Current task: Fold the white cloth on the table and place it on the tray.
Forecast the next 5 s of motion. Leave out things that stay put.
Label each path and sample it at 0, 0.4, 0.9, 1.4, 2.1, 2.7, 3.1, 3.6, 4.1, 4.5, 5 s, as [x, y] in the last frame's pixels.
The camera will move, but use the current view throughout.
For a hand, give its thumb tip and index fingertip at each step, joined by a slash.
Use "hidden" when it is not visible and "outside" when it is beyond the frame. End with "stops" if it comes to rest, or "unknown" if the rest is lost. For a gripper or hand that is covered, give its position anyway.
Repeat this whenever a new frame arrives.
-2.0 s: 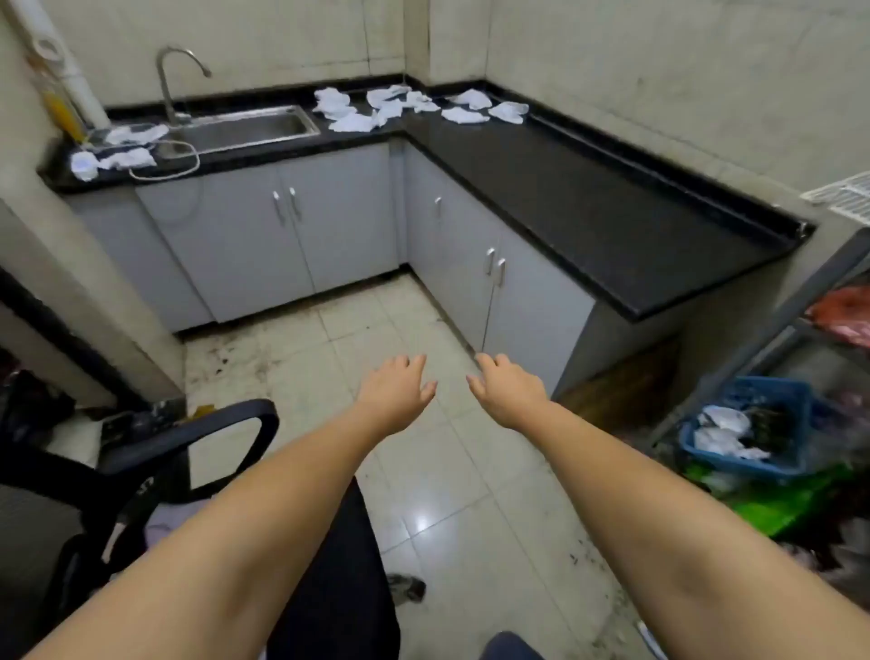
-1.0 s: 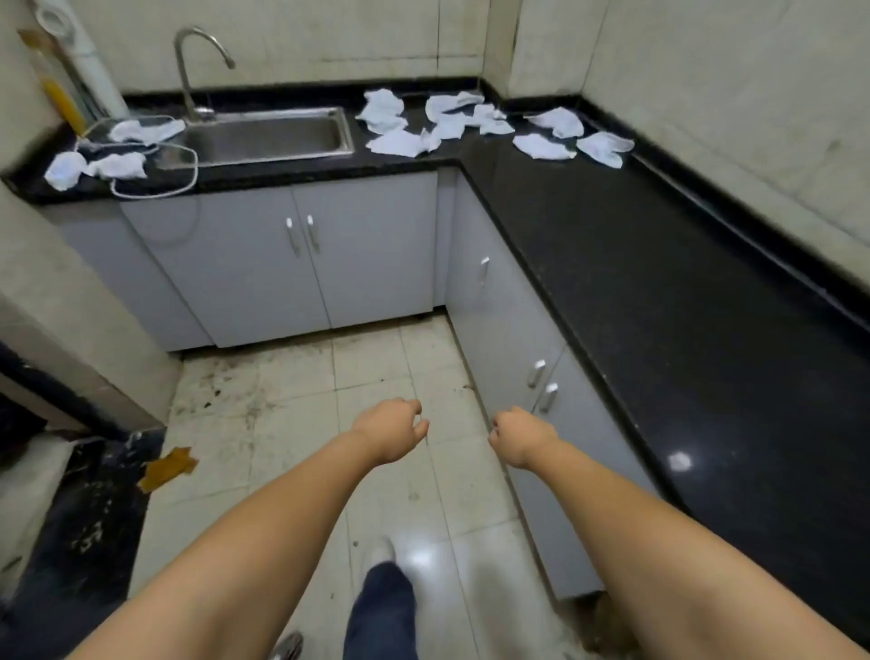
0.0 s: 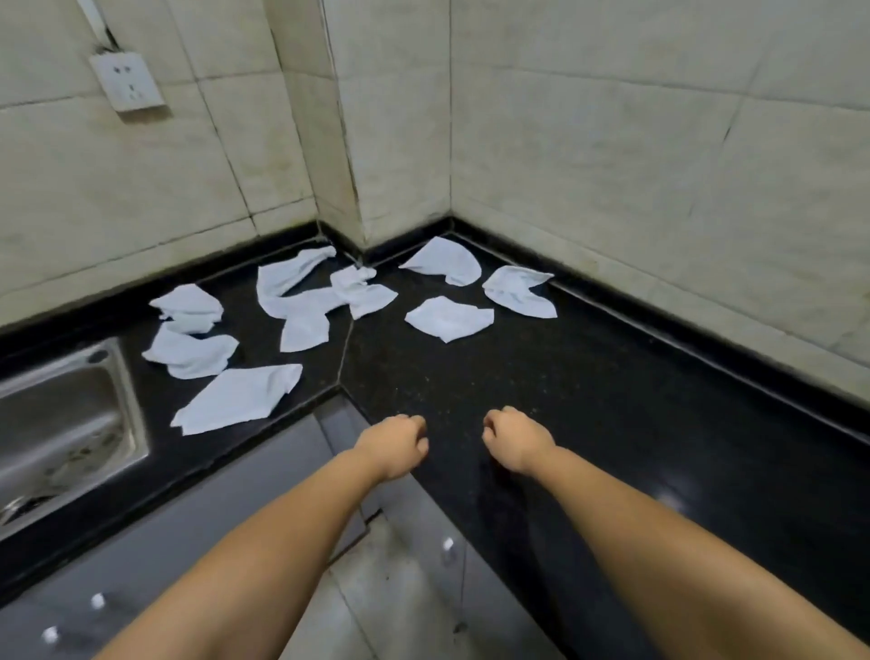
white cloth: [449, 318] [449, 318] [457, 327] [474, 297] [484, 343] [485, 397] [476, 399] [479, 377] [463, 291] [462, 367] [473, 374]
left hand: [424, 437]/[419, 434] [436, 339]/[439, 341] [444, 314]/[457, 307] [455, 265]/[452, 268] [439, 329]/[439, 333] [453, 354]/[451, 358] [446, 381]/[434, 357] [442, 355]/[438, 361] [443, 304]/[447, 301] [436, 375]/[441, 377] [460, 344]/[458, 347]
right hand: [487, 425]/[487, 426] [482, 348]/[482, 349] [479, 320]/[481, 322] [505, 303]/[506, 309] [543, 355]/[541, 358] [548, 386]/[548, 392] [482, 361]/[488, 349] [463, 333]/[464, 333] [489, 307]/[485, 300] [478, 391]/[480, 393] [498, 354]/[501, 356]

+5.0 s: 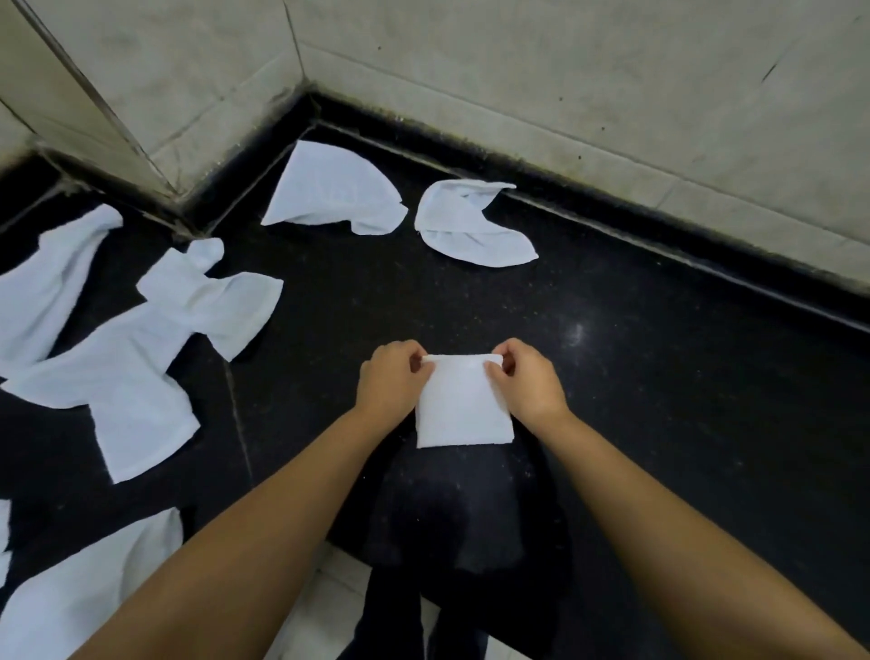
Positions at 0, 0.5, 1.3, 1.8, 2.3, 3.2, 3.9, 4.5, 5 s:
white cloth: [464, 400] [457, 399] [726, 562] outside hidden hidden hidden hidden hidden
left hand: [429, 358]/[426, 362] [425, 375]/[411, 370] [627, 459]/[636, 453] outside outside unknown
right hand: [491, 359]/[494, 358] [486, 374]/[496, 374] [736, 506]/[721, 498] outside unknown

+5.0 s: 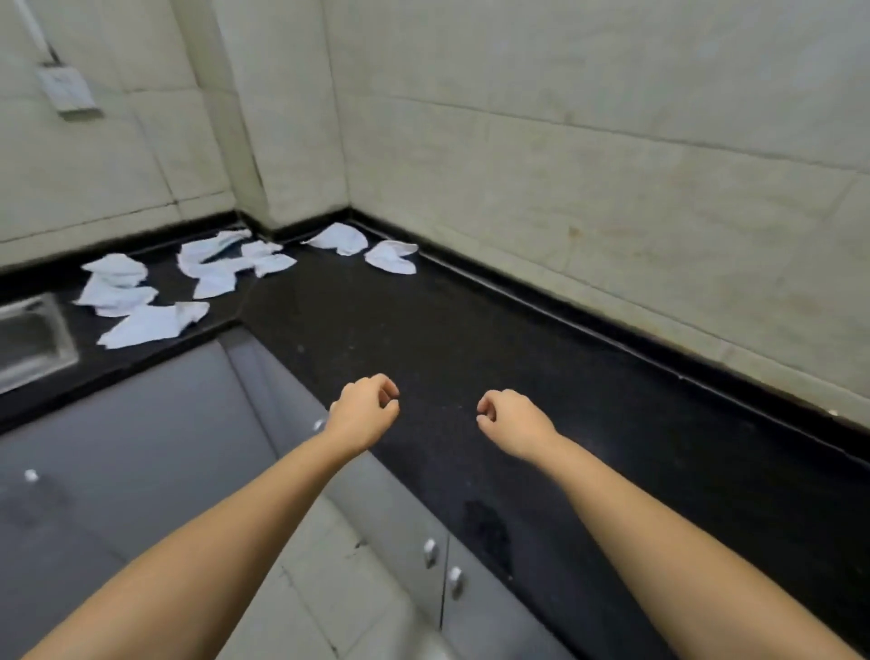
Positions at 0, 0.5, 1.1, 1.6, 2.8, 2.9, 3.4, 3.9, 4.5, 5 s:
white cloth: [390, 256] [390, 256] [390, 256] [387, 261] [340, 319] [342, 319] [363, 329] [354, 327] [326, 238] [316, 304]
left hand: [392, 402]/[398, 398] [343, 320]/[347, 320] [358, 262]/[364, 263] [370, 257]/[372, 259] [303, 331]/[301, 331] [309, 323]/[307, 325] [344, 302]/[345, 304] [327, 320]/[325, 310] [312, 232]/[312, 232] [298, 318]/[300, 319]
right hand: [478, 413]/[479, 411] [401, 324]/[401, 328] [401, 272]/[406, 275] [407, 271]/[412, 275] [366, 356]/[362, 356] [373, 344]/[369, 346] [406, 326]/[407, 328] [339, 306]/[346, 306] [344, 228]/[344, 227] [326, 324]/[325, 321]

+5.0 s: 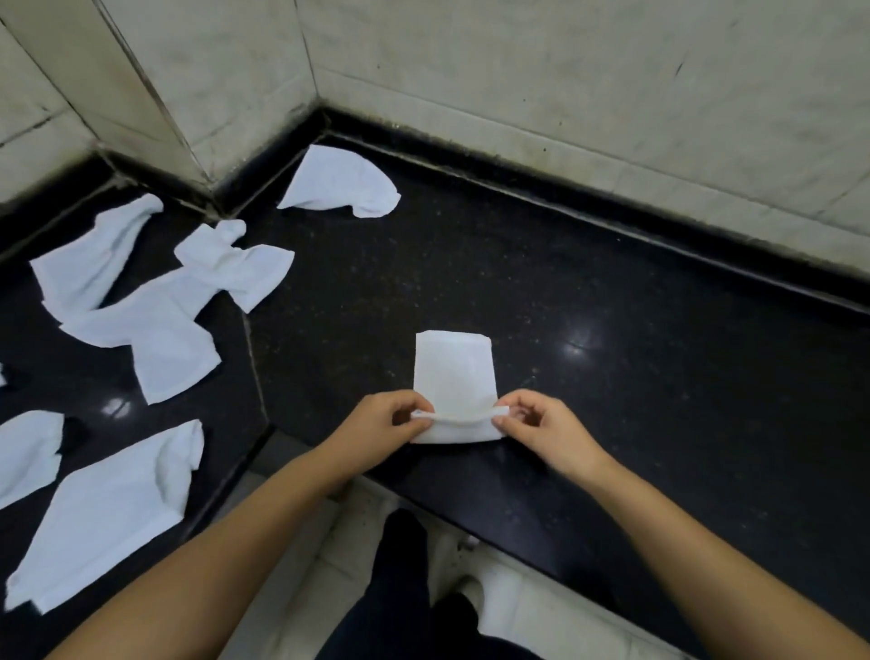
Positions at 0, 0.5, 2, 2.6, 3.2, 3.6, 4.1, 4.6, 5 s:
white cloth: [455, 386] [454, 363] [664, 528] outside hidden hidden hidden outside hidden
left hand: [429, 420]/[434, 423] [427, 335]/[426, 334] [612, 464]/[628, 460] outside unknown
right hand: [492, 421]/[489, 419] [483, 338]/[484, 342] [708, 530]/[698, 514] outside unknown

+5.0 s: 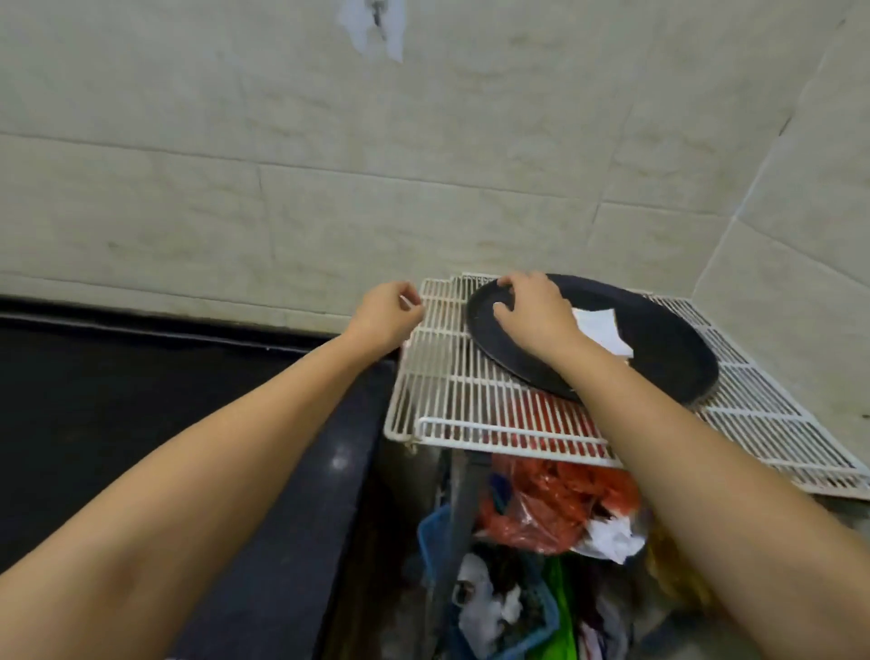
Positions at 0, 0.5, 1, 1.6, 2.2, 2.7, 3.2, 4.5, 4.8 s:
left hand: [420, 307]/[421, 312] outside outside outside outside outside outside outside outside
right hand: [499, 299]/[501, 281] outside outside outside outside outside outside outside outside

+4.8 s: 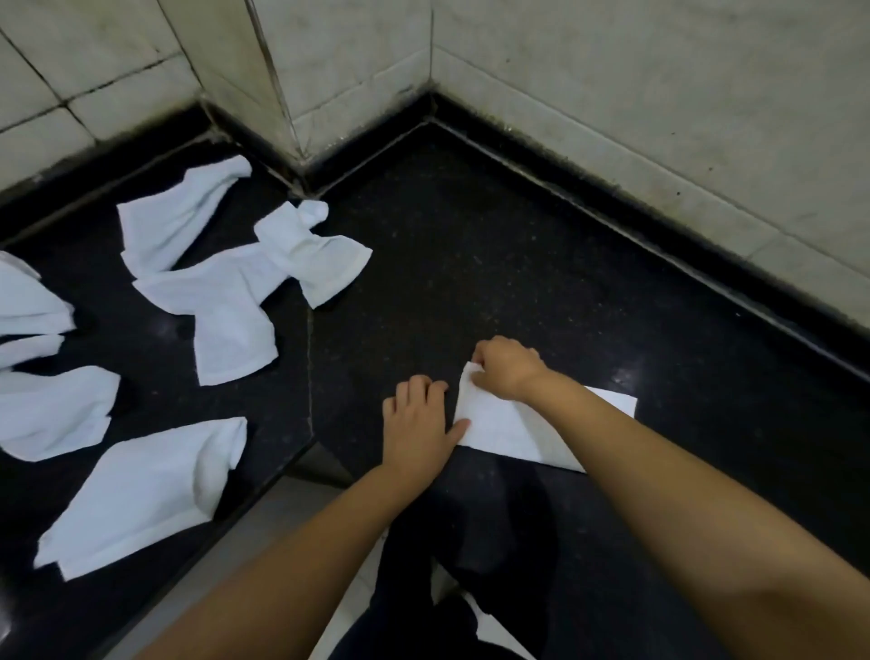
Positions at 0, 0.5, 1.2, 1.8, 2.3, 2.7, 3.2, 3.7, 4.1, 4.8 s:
white cloth: [530, 425] [555, 298] [530, 436] [520, 412] [536, 404] [654, 500] outside hidden hidden hidden
left hand: [465, 411]/[442, 377] [514, 263]/[509, 272] [488, 441]/[488, 443] [485, 370]/[467, 366] [504, 392]/[497, 391] [609, 475]/[619, 464] outside unknown
right hand: [472, 370]/[473, 356] [608, 242]/[611, 244] [571, 453]/[570, 460] [556, 386]/[572, 378] [568, 403]/[572, 398] [697, 512]/[696, 500] outside unknown

